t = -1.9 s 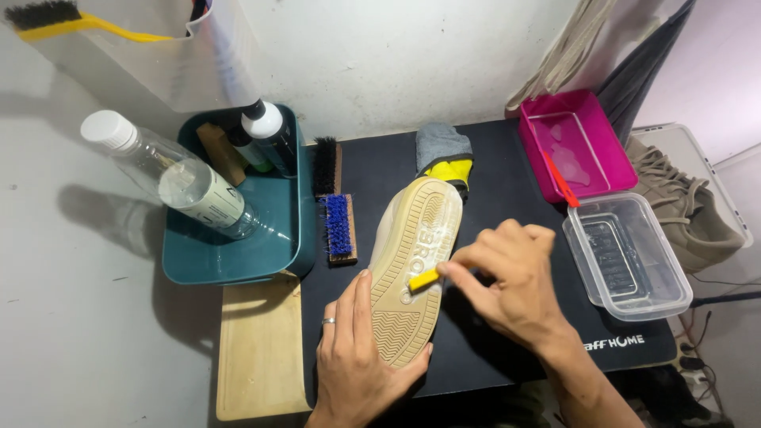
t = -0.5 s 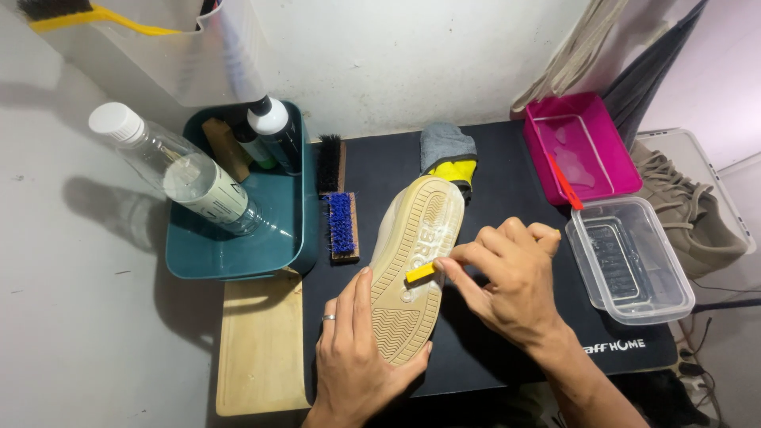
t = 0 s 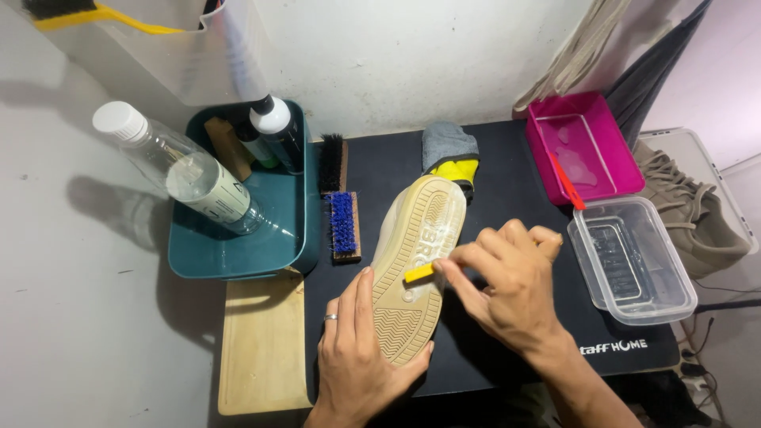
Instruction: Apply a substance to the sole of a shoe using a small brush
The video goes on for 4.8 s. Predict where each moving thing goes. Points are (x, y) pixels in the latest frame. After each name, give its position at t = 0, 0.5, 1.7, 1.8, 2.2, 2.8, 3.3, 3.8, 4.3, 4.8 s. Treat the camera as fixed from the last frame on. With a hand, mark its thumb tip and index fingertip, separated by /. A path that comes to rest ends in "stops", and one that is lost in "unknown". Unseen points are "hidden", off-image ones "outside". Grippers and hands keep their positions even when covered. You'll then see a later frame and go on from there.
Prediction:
small yellow toothbrush: (427, 270) (455, 238) (444, 254) (433, 253) (427, 252) (426, 264) (424, 266) (441, 247) (437, 268) (425, 276)
right hand: (437, 257)/(452, 267) (469, 231)/(480, 244) (456, 251)/(475, 266) (445, 250)/(466, 264) (439, 250)/(456, 264) (436, 258)/(461, 276) (435, 258)/(456, 274) (451, 241)/(472, 255) (448, 258)/(467, 274) (435, 267)/(458, 281)

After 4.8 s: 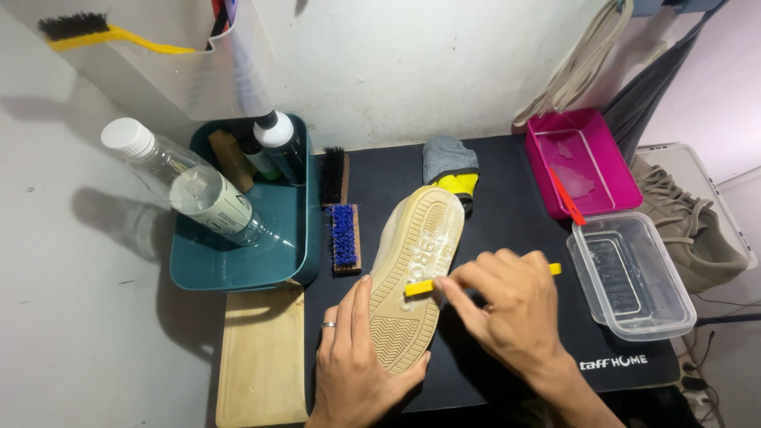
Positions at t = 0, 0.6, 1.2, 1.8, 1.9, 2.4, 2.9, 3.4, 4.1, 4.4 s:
small yellow toothbrush: (427, 287) (425, 297) (424, 297) (424, 295) (427, 290) (415, 308) (417, 288) (444, 252) (456, 254) (459, 259)
right hand: (436, 278)/(459, 292) (430, 297)/(453, 308) (434, 287)/(456, 297) (434, 293)/(452, 298) (437, 285)/(447, 291) (421, 305)/(443, 305) (427, 287)/(458, 296) (455, 252)/(472, 264) (458, 268)/(475, 274) (469, 255)/(488, 268)

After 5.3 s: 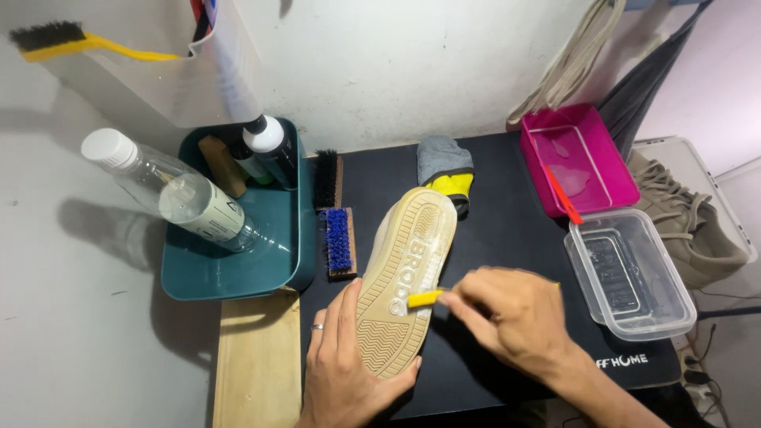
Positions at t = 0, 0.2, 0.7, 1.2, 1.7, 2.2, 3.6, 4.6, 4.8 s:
small yellow toothbrush: (432, 297) (446, 270) (453, 254) (427, 292) (414, 315) (441, 261) (462, 230) (411, 304) (417, 291)
right hand: (443, 298)/(469, 310) (457, 268)/(476, 284) (464, 252)/(479, 265) (439, 290)/(461, 299) (425, 312)/(453, 318) (450, 263)/(475, 279) (473, 234)/(489, 248) (423, 303)/(441, 308) (427, 292)/(463, 308)

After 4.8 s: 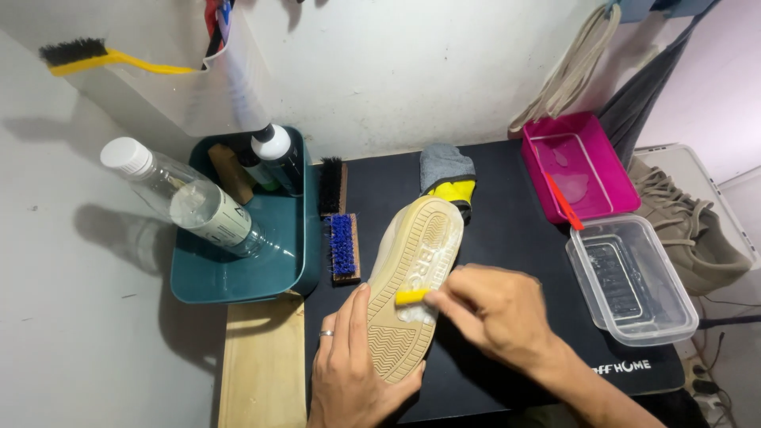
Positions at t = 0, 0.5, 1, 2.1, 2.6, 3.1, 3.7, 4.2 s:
small yellow toothbrush: (420, 295) (441, 258) (446, 252) (431, 287) (415, 326) (448, 275) (459, 252) (412, 304)
right hand: (430, 296)/(465, 311) (452, 258)/(471, 276) (456, 250)/(469, 265) (441, 288)/(453, 297) (424, 325)/(452, 332) (456, 278)/(471, 291) (472, 255)/(477, 262) (409, 291)/(442, 281)

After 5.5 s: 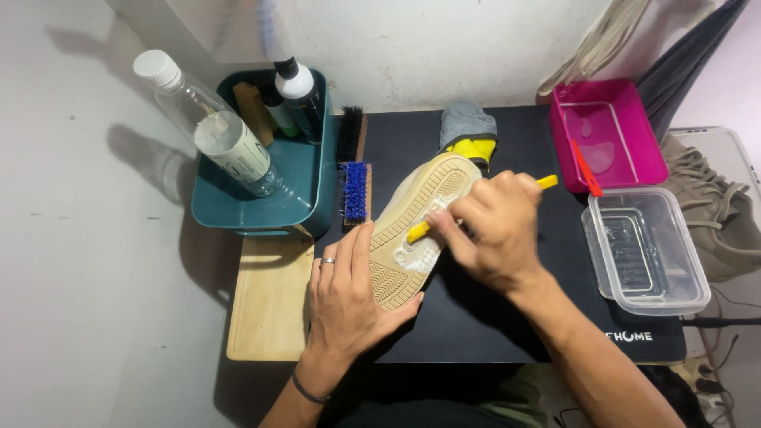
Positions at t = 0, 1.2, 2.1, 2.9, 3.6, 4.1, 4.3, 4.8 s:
small yellow toothbrush: (423, 227) (417, 263) (445, 242) (430, 255) (460, 201) (408, 248) (412, 244) (449, 201)
right hand: (429, 210)/(462, 222) (421, 247)/(445, 255) (451, 226)/(478, 244) (433, 236)/(466, 248) (467, 189)/(487, 206) (416, 233)/(446, 257) (421, 232)/(447, 254) (458, 192)/(477, 215)

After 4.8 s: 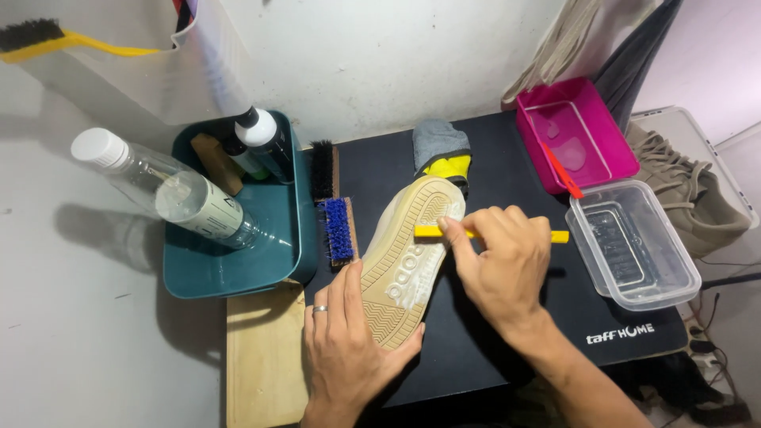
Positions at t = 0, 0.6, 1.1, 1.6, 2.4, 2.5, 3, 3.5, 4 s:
small yellow toothbrush: (435, 231) (430, 240) (454, 236) (433, 292) (427, 285) (451, 238) (419, 299) (455, 225) (527, 189)
right hand: (443, 220)/(466, 241) (437, 230)/(461, 248) (460, 226)/(483, 243) (437, 277)/(466, 289) (429, 271)/(462, 276) (456, 229)/(482, 239) (423, 283)/(453, 292) (463, 211)/(487, 230) (535, 193)/(541, 182)

